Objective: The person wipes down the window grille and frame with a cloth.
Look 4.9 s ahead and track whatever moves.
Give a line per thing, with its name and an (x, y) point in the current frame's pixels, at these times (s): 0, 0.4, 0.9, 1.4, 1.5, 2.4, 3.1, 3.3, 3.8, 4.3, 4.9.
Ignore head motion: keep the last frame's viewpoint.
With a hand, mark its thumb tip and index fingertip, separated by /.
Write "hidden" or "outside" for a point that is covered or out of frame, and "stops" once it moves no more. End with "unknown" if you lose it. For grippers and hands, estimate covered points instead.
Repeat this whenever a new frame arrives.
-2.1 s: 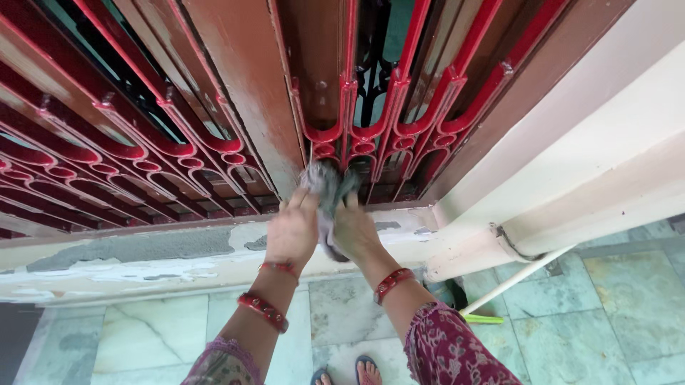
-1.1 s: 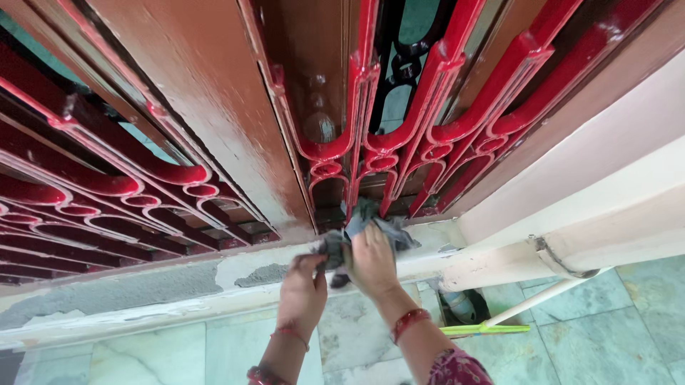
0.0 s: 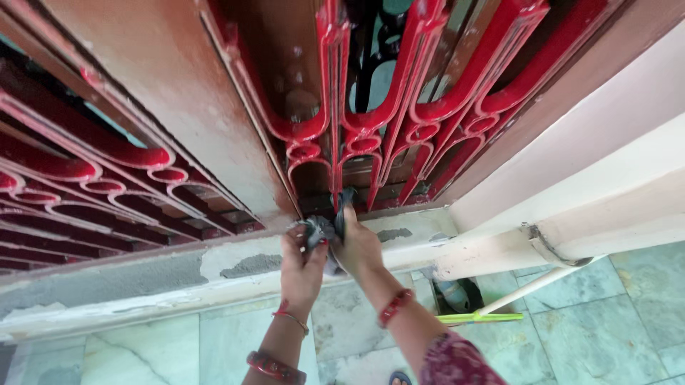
grey cleaning cloth: (326, 230) (362, 223) (405, 231) (408, 209) (410, 210) (394, 231) (339, 216) (343, 229) (370, 181) (422, 136) hidden
left hand: (318, 239)/(304, 224) (346, 240)/(342, 229) (361, 228)/(357, 223) (395, 232)/(392, 202) (398, 230)/(394, 198) (381, 250)/(382, 228) (334, 237)/(321, 207) (327, 238)/(323, 211) (341, 195)/(320, 167) (396, 183)/(390, 119) unknown
right hand: (337, 238)/(352, 202) (385, 231)/(391, 206) (440, 233)/(440, 231) (427, 231)/(419, 202) (427, 232)/(421, 202) (415, 250)/(408, 226) (347, 227)/(349, 224) (359, 257)/(358, 242) (378, 190)/(385, 169) (430, 166)/(471, 137) unknown

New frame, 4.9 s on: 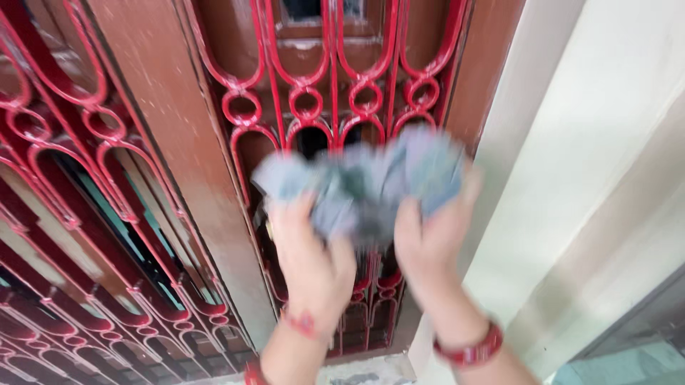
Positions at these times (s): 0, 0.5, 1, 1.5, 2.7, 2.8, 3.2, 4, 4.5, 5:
grey cleaning cloth: (362, 187) (324, 260) outside (292, 120) (309, 108) (311, 145) (325, 227) (346, 290) (348, 229) (351, 324)
left hand: (332, 228)/(313, 192) (296, 280)/(296, 270) outside (249, 137)/(227, 129) (253, 128)/(261, 116) (259, 164)/(268, 151) (280, 253)/(278, 238) (330, 307)/(325, 295) (345, 238)/(314, 221) (333, 358)/(321, 334)
right hand: (416, 198)/(441, 160) (334, 291)/(344, 265) (225, 36)/(232, 5) (310, 129)/(346, 93) (321, 148)/(323, 79) (339, 189)/(334, 142) (369, 254)/(365, 247) (360, 294)/(367, 279) (371, 248)/(390, 243) (379, 328)/(383, 307)

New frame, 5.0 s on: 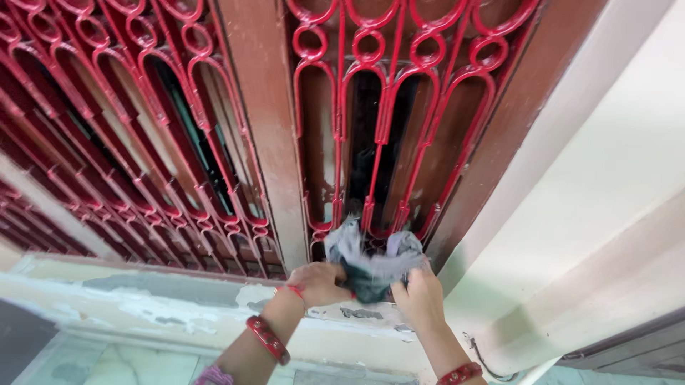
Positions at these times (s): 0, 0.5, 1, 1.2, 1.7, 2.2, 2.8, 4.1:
grey cleaning cloth: (371, 263) (317, 295) (102, 340) (33, 363) outside outside outside outside
left hand: (350, 285)/(344, 264) (314, 288)/(301, 277) (72, 299)/(86, 309) (24, 369)/(30, 322) outside outside outside outside
right hand: (395, 273)/(404, 258) (328, 285)/(327, 270) (162, 322)/(152, 302) (73, 323)/(81, 303) outside outside outside outside

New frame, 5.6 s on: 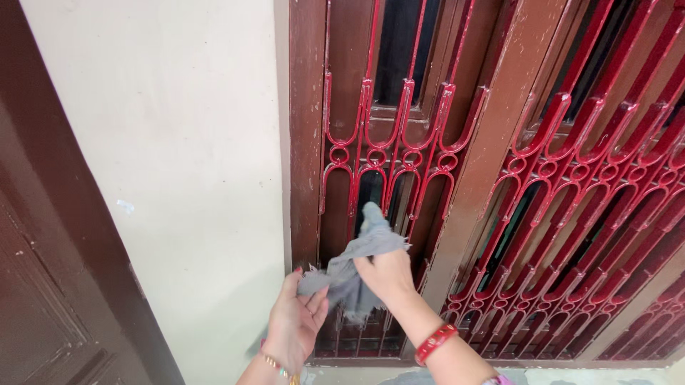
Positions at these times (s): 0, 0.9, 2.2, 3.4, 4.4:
grey cleaning cloth: (351, 265) (324, 244) (339, 220) (332, 215) (342, 232)
left hand: (297, 271)/(310, 273) (268, 227)/(282, 236) (331, 169)/(332, 162) (307, 199)/(307, 185) (326, 202)/(326, 181)
right hand: (357, 250)/(359, 223) (338, 223)/(337, 202) (338, 180)/(331, 185) (343, 186)/(336, 173) (350, 210)/(351, 200)

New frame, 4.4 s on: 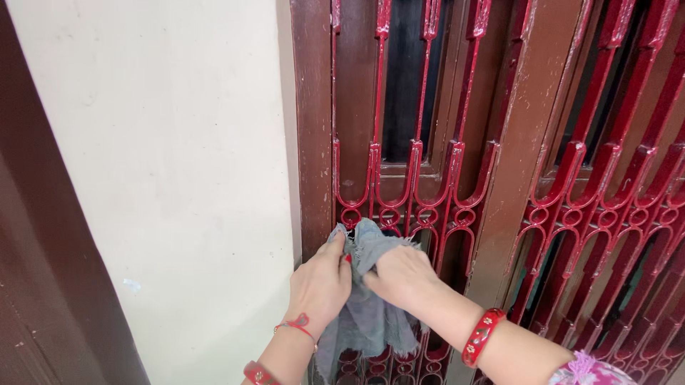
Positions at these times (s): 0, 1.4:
grey cleaning cloth: (361, 289) (373, 278)
left hand: (342, 257)/(340, 233) (331, 263)/(335, 250)
right hand: (367, 265)/(368, 253) (397, 245)/(387, 228)

